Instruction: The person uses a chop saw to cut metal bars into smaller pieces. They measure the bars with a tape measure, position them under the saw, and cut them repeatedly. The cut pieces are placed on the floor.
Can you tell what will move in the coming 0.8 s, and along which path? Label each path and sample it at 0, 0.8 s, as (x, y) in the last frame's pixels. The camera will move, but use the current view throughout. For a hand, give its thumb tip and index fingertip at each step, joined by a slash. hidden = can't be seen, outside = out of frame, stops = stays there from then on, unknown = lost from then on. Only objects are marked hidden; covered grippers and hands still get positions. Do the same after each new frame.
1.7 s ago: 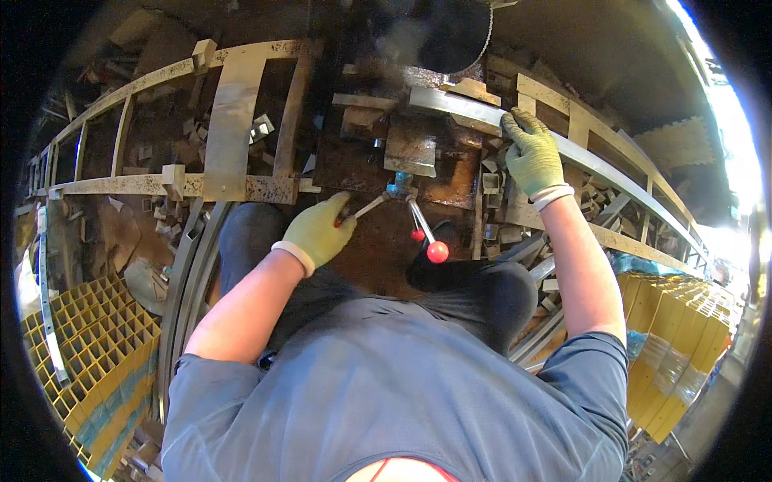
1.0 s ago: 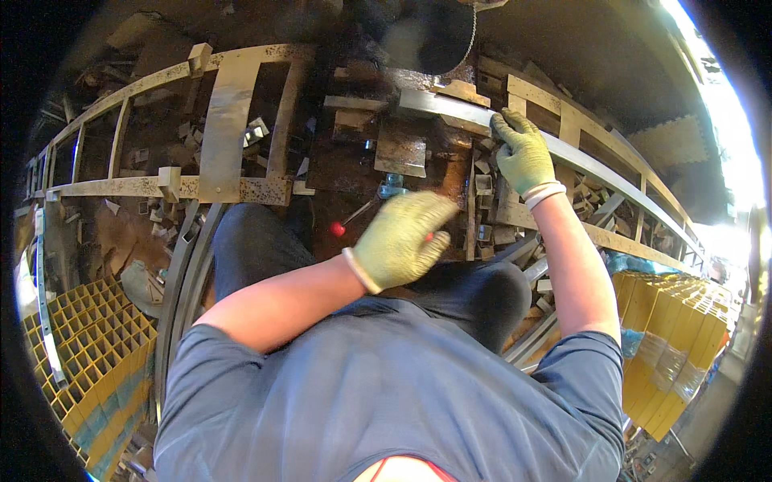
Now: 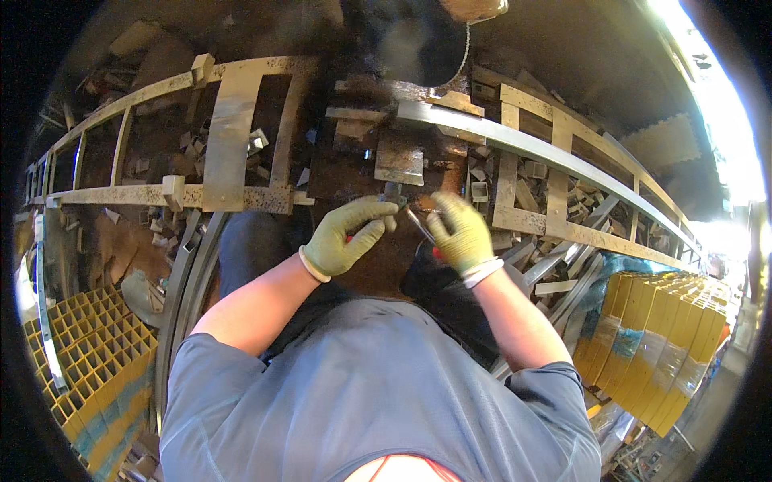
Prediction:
left hand: (380, 230)/(391, 219) (316, 107)/(333, 107)
right hand: (433, 216)/(436, 198) (527, 102)/(521, 89)

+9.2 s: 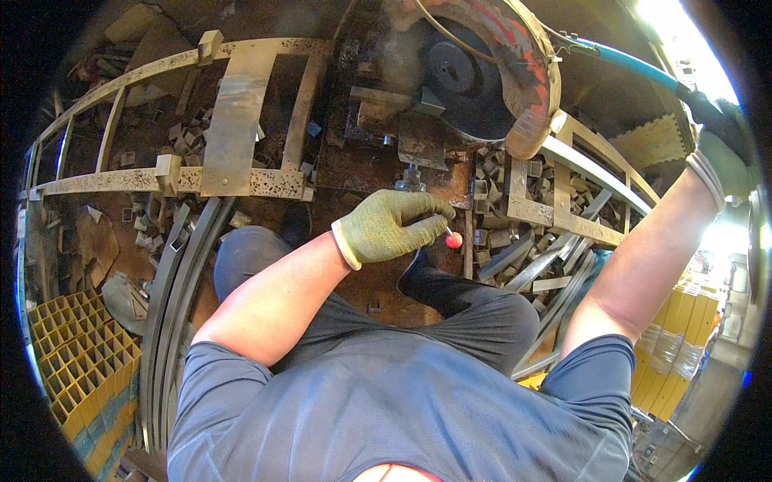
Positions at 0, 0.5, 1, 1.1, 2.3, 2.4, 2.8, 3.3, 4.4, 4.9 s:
three-spoke vise handle with red knobs: (422, 202) (421, 203) (423, 202) (420, 202) (407, 196) (405, 194) (404, 195) (401, 197) (449, 215) (431, 202)
chop saw head with blue lever: hidden hidden (479, 70) (474, 67) hidden hidden hidden (451, 0) stops
left hand: (437, 228)/(448, 217) (435, 227)/(445, 218) (438, 230)/(449, 219) (437, 229)/(447, 218) (448, 229)/(452, 220) (446, 228)/(450, 221) (445, 233)/(451, 220) (447, 232)/(452, 219) (433, 222)/(441, 207) (425, 221)/(400, 197)

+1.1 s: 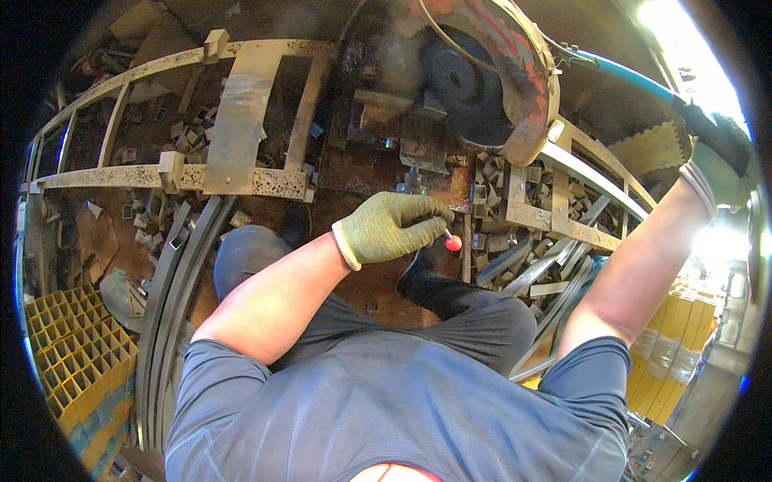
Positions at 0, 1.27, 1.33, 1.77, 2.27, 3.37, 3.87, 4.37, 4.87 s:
three-spoke vise handle with red knobs: (422, 205) (411, 198) (409, 197) (407, 198) (405, 199) (451, 218) (433, 205) (418, 202) (415, 199)
chop saw head with blue lever: (479, 74) hidden hidden hidden (459, 8) stops
left hand: (439, 232)/(449, 222) (449, 233)/(453, 224) (447, 231)/(451, 224) (446, 236)/(452, 224) (448, 236)/(454, 223) (434, 225)/(443, 211) (426, 224)/(403, 200) (370, 196)/(354, 198) (380, 202)/(366, 189)

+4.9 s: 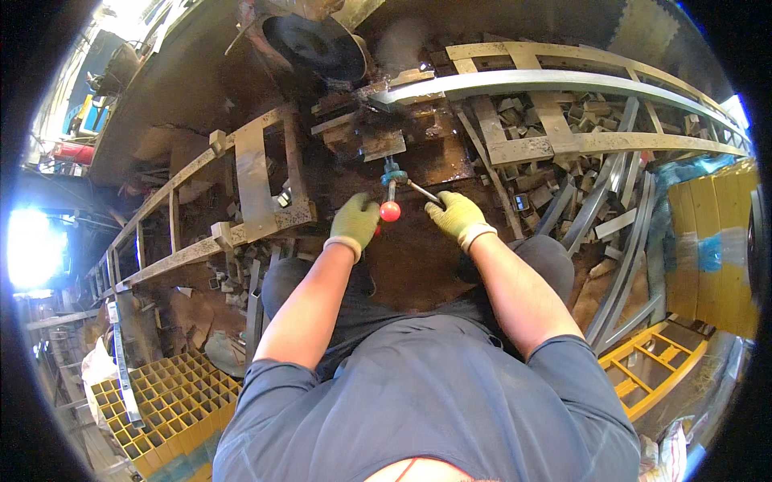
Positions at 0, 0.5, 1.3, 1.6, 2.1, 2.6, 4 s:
long square metal bar: (564, 80) (564, 80) (564, 80) (545, 79) (550, 88) (581, 94) (430, 95)
left hand: (379, 203)/(369, 197) (384, 197)/(381, 190) (408, 133)/(403, 106) (440, 96)/(430, 71) (468, 89)/(461, 70) (475, 84)/(465, 84) (227, 179)/(233, 154)
right hand: (426, 206)/(437, 201) (424, 197)/(440, 201) (515, 91)/(505, 94) (521, 86)/(505, 82) (548, 87)/(535, 81) (556, 87)/(522, 80) (495, 85)/(491, 60)

